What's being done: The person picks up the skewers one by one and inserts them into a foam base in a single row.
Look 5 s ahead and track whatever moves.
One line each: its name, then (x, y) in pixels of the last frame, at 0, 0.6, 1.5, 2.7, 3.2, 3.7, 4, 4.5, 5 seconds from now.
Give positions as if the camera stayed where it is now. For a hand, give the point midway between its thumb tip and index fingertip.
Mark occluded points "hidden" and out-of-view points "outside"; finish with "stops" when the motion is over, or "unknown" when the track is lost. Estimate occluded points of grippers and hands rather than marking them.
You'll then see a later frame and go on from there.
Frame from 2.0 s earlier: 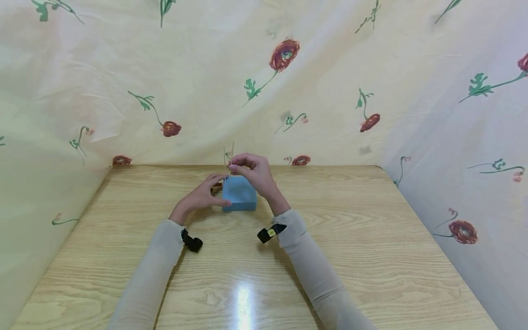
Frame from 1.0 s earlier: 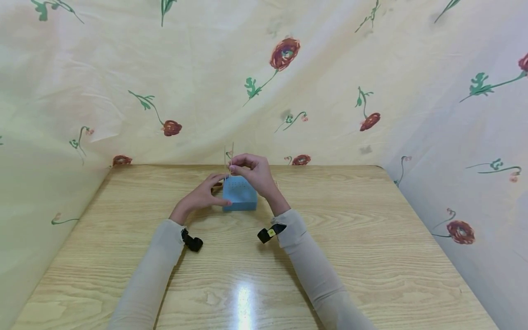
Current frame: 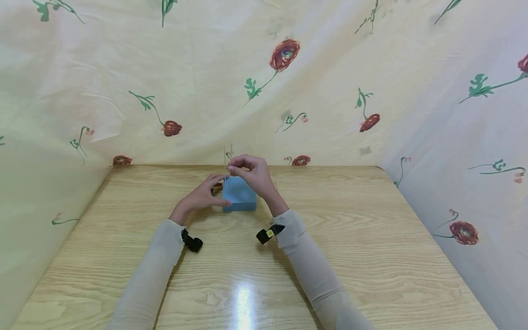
right hand: (237, 167) (236, 168) (236, 169) (240, 164) (255, 160) (271, 172) (283, 183) (290, 197) (288, 201)

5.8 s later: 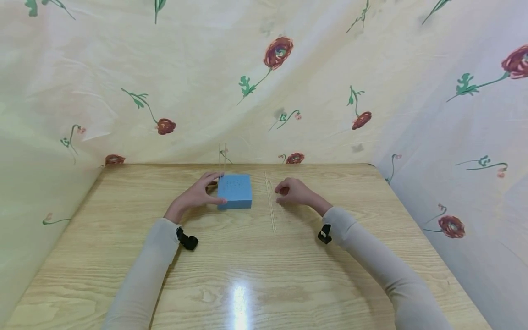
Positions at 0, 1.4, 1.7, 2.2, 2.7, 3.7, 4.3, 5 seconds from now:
thin wooden skewer: (276, 201) (288, 196) (291, 198) (291, 199) (293, 199) (288, 192) (288, 180) (282, 166)
right hand: (284, 197) (297, 196) (299, 198) (301, 201) (304, 202) (295, 191) (294, 180) (289, 167)

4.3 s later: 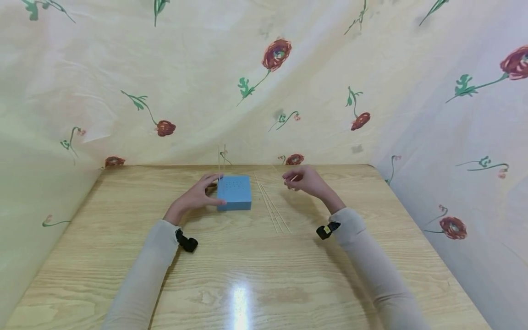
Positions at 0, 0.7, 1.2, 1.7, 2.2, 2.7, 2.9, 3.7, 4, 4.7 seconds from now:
thin wooden skewer: (287, 182) (281, 168) (277, 163) (268, 159) (258, 155) (248, 156) (245, 156) (236, 161) (233, 162) (230, 164)
right hand: (293, 181) (288, 168) (285, 163) (275, 159) (264, 155) (255, 156) (252, 158) (242, 162) (240, 163) (237, 166)

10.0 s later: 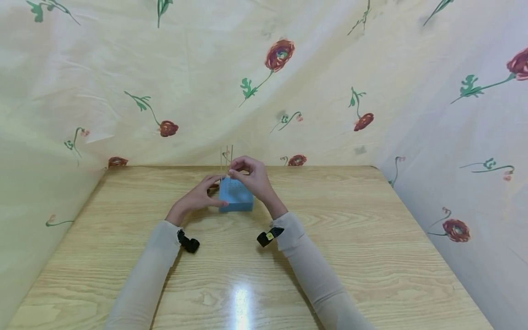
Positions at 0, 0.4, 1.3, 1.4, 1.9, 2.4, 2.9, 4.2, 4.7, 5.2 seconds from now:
thin wooden skewer: hidden hidden (277, 208) (277, 208) (277, 208) (277, 208) (277, 207) (287, 198) (289, 199) (292, 201)
right hand: (237, 170) (237, 170) (246, 168) (251, 165) (267, 175) (281, 193) (283, 202) (296, 200) (299, 201) (303, 201)

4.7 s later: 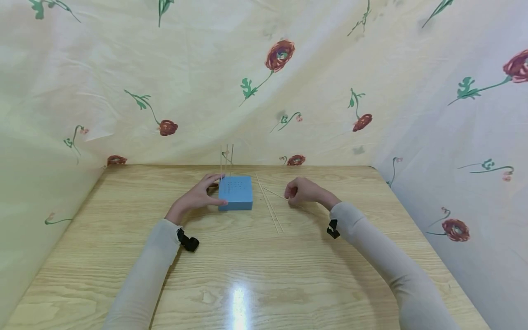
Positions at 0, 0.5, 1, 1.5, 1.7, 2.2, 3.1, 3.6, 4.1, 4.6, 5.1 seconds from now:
thin wooden skewer: (288, 199) (291, 202) (292, 203) (293, 204) (293, 200) (289, 186) (279, 170) (272, 162) (263, 156) (257, 158) (248, 163)
right hand: (297, 201) (302, 202) (304, 203) (305, 204) (304, 202) (298, 186) (288, 173) (280, 163) (270, 159) (263, 164) (254, 169)

